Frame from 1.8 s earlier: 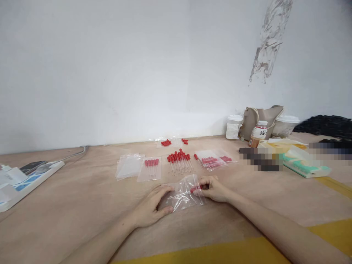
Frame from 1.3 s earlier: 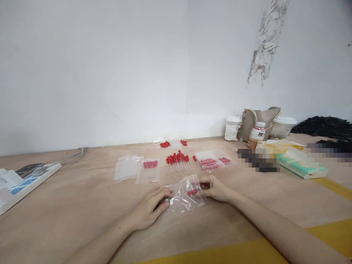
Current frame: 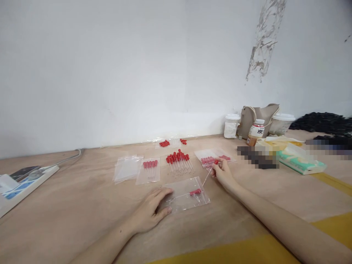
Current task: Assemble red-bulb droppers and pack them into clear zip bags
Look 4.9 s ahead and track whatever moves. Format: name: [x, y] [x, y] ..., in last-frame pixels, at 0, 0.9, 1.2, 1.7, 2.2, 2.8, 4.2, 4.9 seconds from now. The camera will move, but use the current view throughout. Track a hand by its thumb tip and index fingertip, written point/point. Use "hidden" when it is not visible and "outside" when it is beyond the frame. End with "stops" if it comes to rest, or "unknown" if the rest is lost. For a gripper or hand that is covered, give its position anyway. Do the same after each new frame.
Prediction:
red-bulb dropper: [211, 170] [188, 187] [187, 191] [183, 190] [187, 190] hidden hidden hidden
red-bulb dropper: hidden hidden hidden hidden hidden hidden [192, 154] [204, 171]
right hand: [213, 164]/[215, 160] [199, 189]/[195, 182] [196, 192]/[197, 187] [193, 187]/[192, 186] [201, 183]/[197, 184] [195, 181]/[200, 183] [186, 150]/[185, 146] [204, 167]/[209, 164]

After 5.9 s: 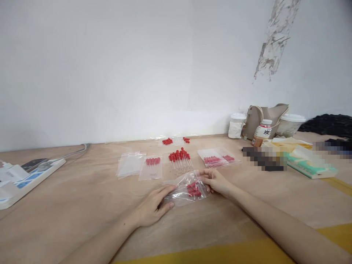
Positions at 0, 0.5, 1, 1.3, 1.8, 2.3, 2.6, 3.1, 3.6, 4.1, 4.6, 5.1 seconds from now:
red-bulb dropper: hidden hidden [196, 155] [214, 163] [205, 171] [190, 183] [185, 185] stops
red-bulb dropper: hidden hidden hidden hidden hidden hidden hidden [184, 156] [186, 152] [212, 167] [205, 171] [197, 181]
left hand: [173, 203]/[179, 187] [173, 203]/[180, 192] [172, 205]/[178, 189] [172, 203]/[178, 190] [172, 203]/[178, 188] [173, 204]/[182, 194] [173, 204]/[182, 194] [171, 204]/[179, 191] [171, 204]/[179, 191] unknown
right hand: [198, 179]/[197, 177] [194, 161]/[194, 161] [197, 155]/[196, 147] [212, 161]/[217, 152] [206, 168]/[210, 167] [199, 180]/[200, 175] [202, 176]/[202, 172] [183, 151]/[187, 150] [185, 142]/[186, 144] [218, 155]/[221, 158] [212, 161]/[215, 164] [204, 177]/[207, 176]

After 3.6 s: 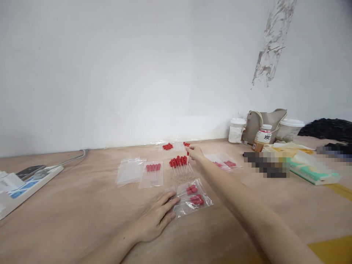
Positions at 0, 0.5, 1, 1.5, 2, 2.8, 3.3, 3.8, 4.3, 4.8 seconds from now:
clear zip bag: [190, 197] [193, 198] [197, 200] [196, 201] [196, 202] [207, 197] [208, 164] stops
red-bulb dropper: [188, 158] [215, 174] [207, 178] [199, 189] [190, 196] hidden hidden hidden hidden hidden
right hand: [187, 147]/[188, 150] [221, 162]/[224, 164] [214, 168]/[218, 171] [207, 185]/[210, 184] [201, 185]/[201, 186] [206, 180]/[203, 181] [207, 159]/[208, 160] [205, 164]/[210, 167] [211, 163]/[213, 163] [188, 164]/[188, 162]

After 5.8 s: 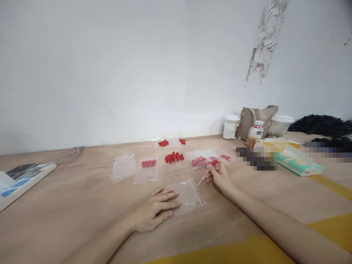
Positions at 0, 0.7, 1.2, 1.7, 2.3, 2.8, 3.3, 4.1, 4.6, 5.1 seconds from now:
red-bulb dropper: [208, 171] [196, 187] [184, 198] stops
red-bulb dropper: hidden hidden hidden hidden [193, 155] [207, 174] [196, 188] [187, 194] [185, 196] [185, 196]
left hand: [172, 213]/[182, 203] [169, 211]/[176, 192] [170, 211]/[178, 193] [168, 206]/[177, 202] [168, 205]/[179, 200] [168, 206]/[178, 199] [169, 207]/[176, 191] [170, 207]/[179, 195] [169, 206]/[177, 200] [169, 207]/[177, 198]
right hand: [208, 164]/[212, 159] [203, 186]/[204, 183] [195, 196]/[191, 193] [196, 165]/[193, 161] [193, 156]/[193, 145] [206, 169]/[210, 164] [202, 190]/[201, 185] [195, 190]/[191, 191] [192, 164]/[191, 162] unknown

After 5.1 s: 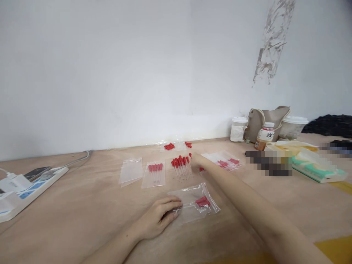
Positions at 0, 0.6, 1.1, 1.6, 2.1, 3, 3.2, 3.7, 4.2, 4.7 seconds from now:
red-bulb dropper: hidden [216, 179] [211, 186] [205, 193] [193, 198] hidden hidden hidden hidden hidden
red-bulb dropper: hidden hidden hidden hidden hidden [196, 159] [214, 167] [215, 178] [209, 183] [204, 192]

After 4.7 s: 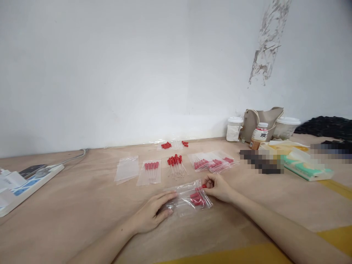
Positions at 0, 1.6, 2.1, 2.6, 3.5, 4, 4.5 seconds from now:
red-bulb dropper: [198, 189] [183, 190] stops
red-bulb dropper: hidden hidden hidden [185, 160] [198, 186] [188, 194] [187, 196]
left hand: [171, 211]/[179, 195] [171, 209]/[181, 201] [172, 211]/[180, 204] [172, 213]/[181, 204] [172, 213]/[182, 202] [173, 213]/[183, 204] [172, 214]/[183, 205]

